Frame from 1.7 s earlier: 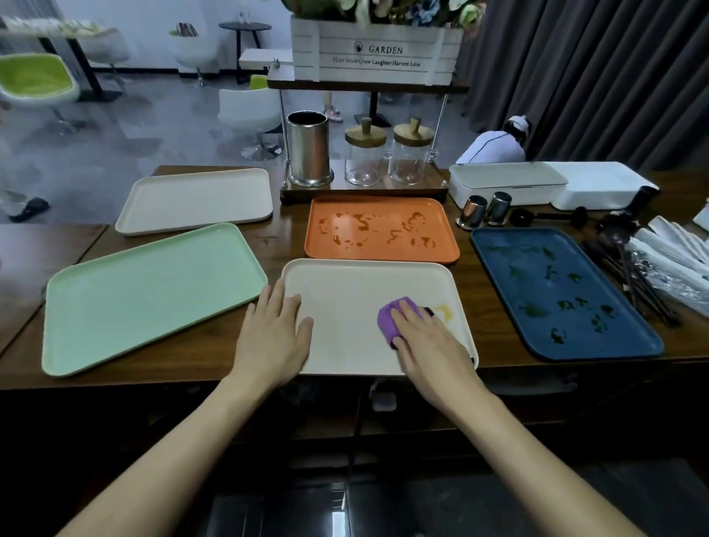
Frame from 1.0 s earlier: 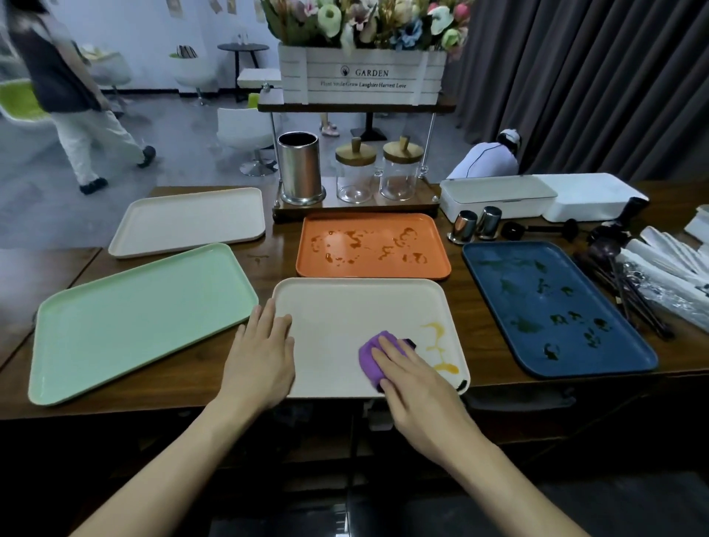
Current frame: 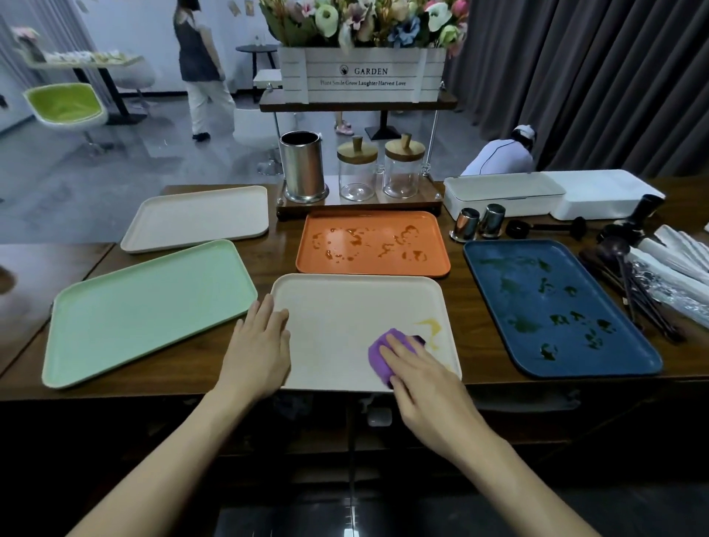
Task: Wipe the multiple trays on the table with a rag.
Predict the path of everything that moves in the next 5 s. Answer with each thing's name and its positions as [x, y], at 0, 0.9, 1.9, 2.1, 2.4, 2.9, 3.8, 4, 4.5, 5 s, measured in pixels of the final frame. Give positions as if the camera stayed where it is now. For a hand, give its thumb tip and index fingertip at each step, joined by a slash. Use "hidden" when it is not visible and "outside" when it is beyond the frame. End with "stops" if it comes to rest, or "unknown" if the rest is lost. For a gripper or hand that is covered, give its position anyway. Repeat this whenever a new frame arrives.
purple rag: [391, 354] [423, 345] [421, 347] [419, 332] [411, 289] [392, 330] [323, 324] [347, 342] [405, 323] [358, 325]
left hand: [283, 326]/[283, 309] [287, 327]/[283, 310] [383, 360]/[368, 310] [382, 361]/[369, 310] [382, 364]/[368, 310] [382, 360]/[353, 302] [292, 317]/[296, 298] [292, 317]/[296, 297] [300, 323]/[295, 298] [312, 330]/[303, 302]
right hand: [395, 373]/[381, 335] [420, 369]/[419, 339] [417, 366]/[425, 325] [415, 348]/[422, 311] [406, 301]/[411, 272] [391, 347]/[385, 313] [322, 343]/[319, 310] [347, 360]/[341, 324] [398, 337]/[402, 306] [348, 344]/[348, 304]

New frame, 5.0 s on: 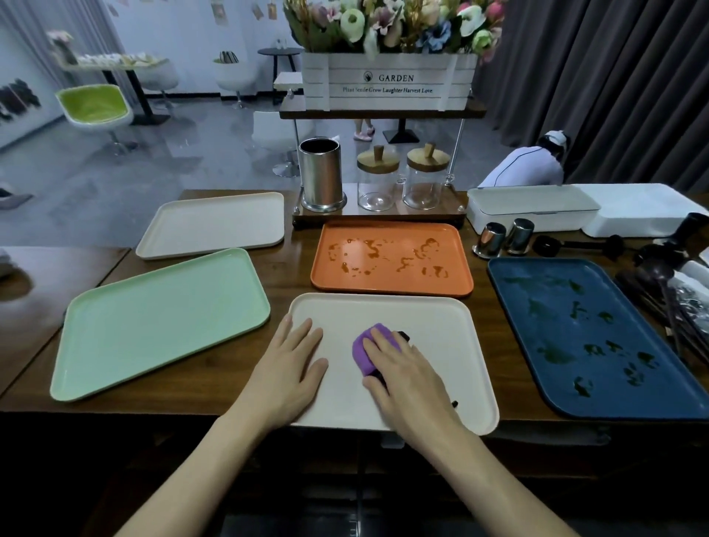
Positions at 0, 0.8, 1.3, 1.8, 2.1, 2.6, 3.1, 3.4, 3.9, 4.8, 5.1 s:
purple rag: [374, 348] [382, 333] [339, 250] [338, 275] [338, 272] [332, 233] [330, 267] [330, 273] [388, 273] [345, 232] [407, 232]
left hand: [325, 350]/[316, 319] [321, 310]/[325, 312] [325, 270]/[317, 244] [321, 283]/[317, 256] [333, 294]/[320, 254] [329, 295]/[318, 252] [331, 294]/[318, 248] [330, 296]/[320, 250] [337, 288]/[327, 245] stops
right hand: [364, 369]/[365, 325] [386, 351]/[372, 315] [338, 265]/[335, 239] [340, 288]/[334, 263] [339, 283]/[331, 265] [334, 242]/[331, 240] [336, 281]/[321, 262] [341, 288]/[323, 267] [396, 288]/[381, 264] [346, 242]/[340, 224] [405, 241]/[402, 226]

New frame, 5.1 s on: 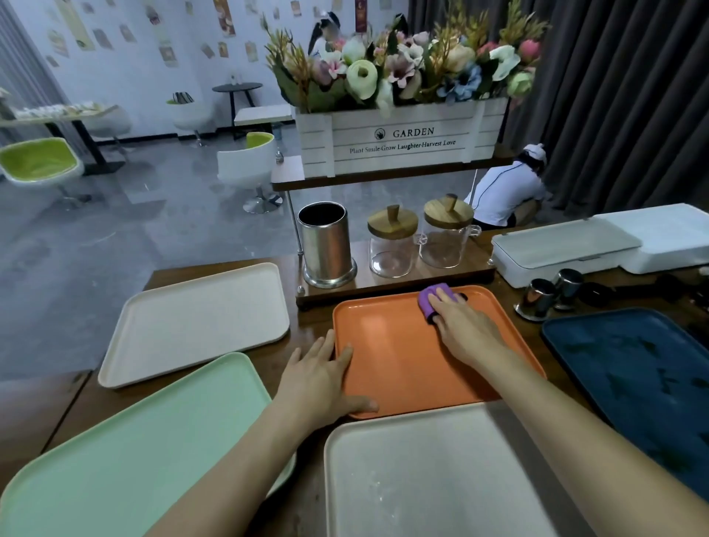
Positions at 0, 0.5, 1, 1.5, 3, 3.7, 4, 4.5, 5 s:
purple rag: [438, 301] [366, 309] [432, 318] [421, 366] [449, 297] [499, 353] [473, 352] [437, 353] [352, 350]
left hand: [377, 402]/[349, 336] [377, 401]/[350, 336] [379, 400]/[349, 337] [376, 398]/[348, 337] [425, 396]/[404, 332] [428, 394]/[403, 330] [428, 396]/[405, 331] [367, 408]/[341, 335] [352, 397]/[331, 338]
right hand: [438, 314]/[429, 292] [368, 326]/[356, 304] [433, 335]/[423, 310] [428, 385]/[409, 355] [449, 309]/[444, 287] [500, 369]/[492, 341] [466, 366]/[463, 339] [424, 373]/[429, 342] [351, 358]/[341, 339]

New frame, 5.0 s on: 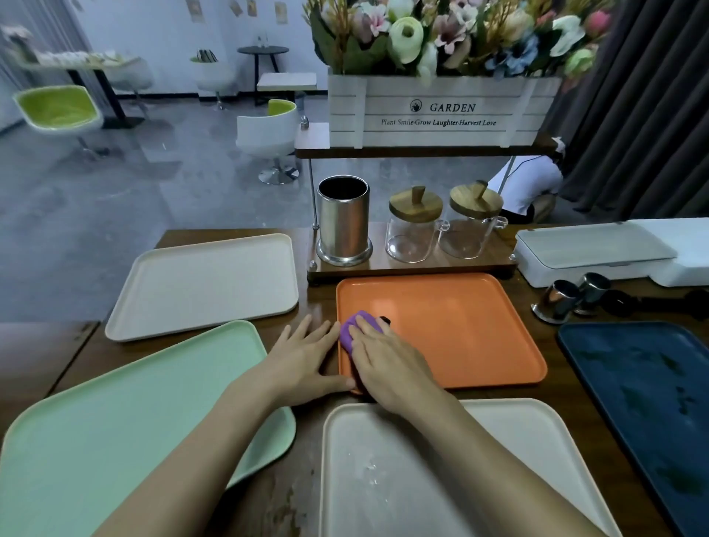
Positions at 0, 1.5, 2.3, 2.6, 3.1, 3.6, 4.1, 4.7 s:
purple rag: [360, 331] [410, 349] [530, 335] [680, 371] [661, 399] [597, 346] [657, 420] outside
left hand: [356, 379]/[339, 317] [360, 382]/[345, 317] [402, 353]/[378, 304] [588, 393]/[555, 334] [703, 473]/[585, 366] [643, 453]/[580, 369] outside/[614, 420] outside/[648, 447]
right hand: [359, 339]/[349, 319] [415, 367]/[401, 335] [542, 355]/[529, 317] [694, 396]/[681, 349] [674, 425]/[640, 383] [611, 368]/[579, 340] [679, 445]/[629, 401] outside/[683, 469]

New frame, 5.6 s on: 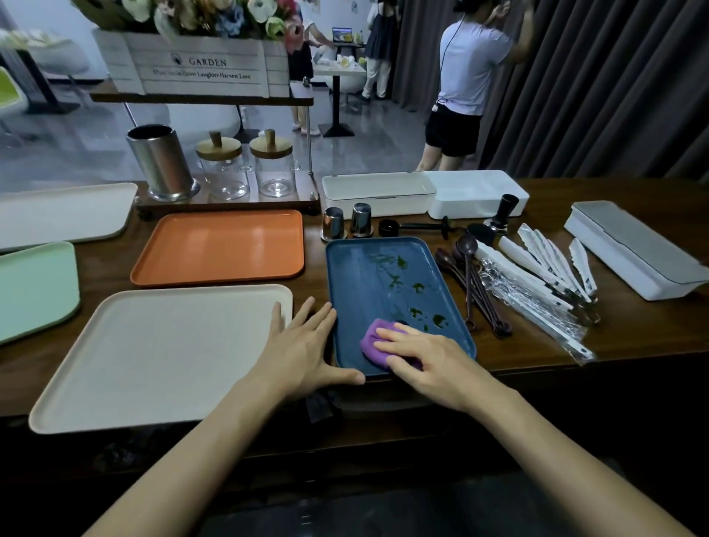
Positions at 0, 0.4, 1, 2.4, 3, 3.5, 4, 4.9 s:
purple rag: [382, 342] [355, 347] [400, 333] [394, 243] [388, 269] [401, 242] [418, 279] [426, 303]
left hand: [366, 375]/[334, 303] [365, 376]/[334, 304] [380, 347]/[345, 289] [377, 310]/[353, 273] [373, 304]/[359, 254] [371, 305]/[358, 252] [374, 303]/[358, 252] [374, 299]/[356, 253]
right hand: [387, 359]/[370, 338] [359, 356]/[342, 349] [401, 349]/[387, 318] [390, 252]/[385, 240] [383, 278]/[381, 253] [386, 253]/[399, 242] [397, 288]/[419, 269] [428, 317]/[419, 292]

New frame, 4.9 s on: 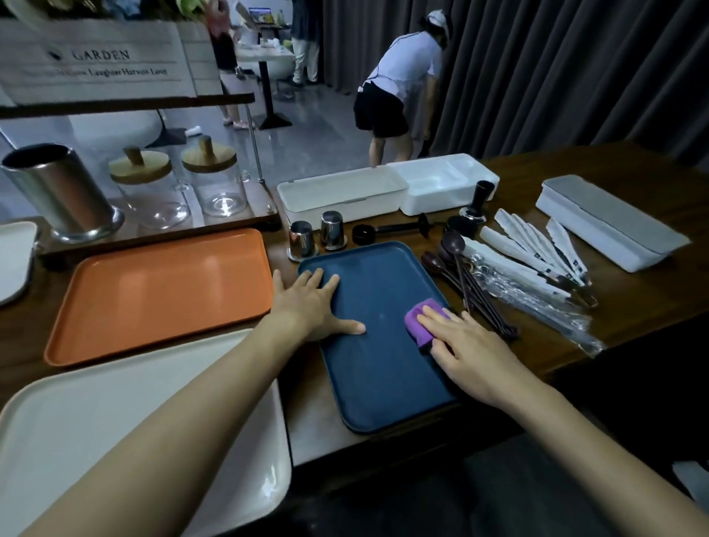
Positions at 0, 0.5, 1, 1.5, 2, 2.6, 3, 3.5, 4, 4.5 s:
purple rag: [427, 321] [442, 344] [395, 353] [454, 355] [421, 303] [409, 288] [452, 351] [427, 362] [345, 355] [315, 276]
left hand: [367, 325]/[334, 271] [395, 395]/[355, 334] [417, 418]/[363, 338] [421, 420]/[362, 340] [415, 420]/[364, 343] [411, 416]/[360, 342] [414, 417]/[363, 343] [384, 437]/[328, 338] [371, 423]/[323, 332] [371, 422]/[317, 338]
right hand: [433, 338]/[415, 308] [445, 361]/[429, 326] [394, 377]/[377, 341] [462, 369]/[440, 337] [417, 319]/[410, 289] [409, 307]/[401, 280] [454, 376]/[438, 334] [408, 409]/[415, 339] [347, 381]/[332, 335] [315, 289]/[305, 270]

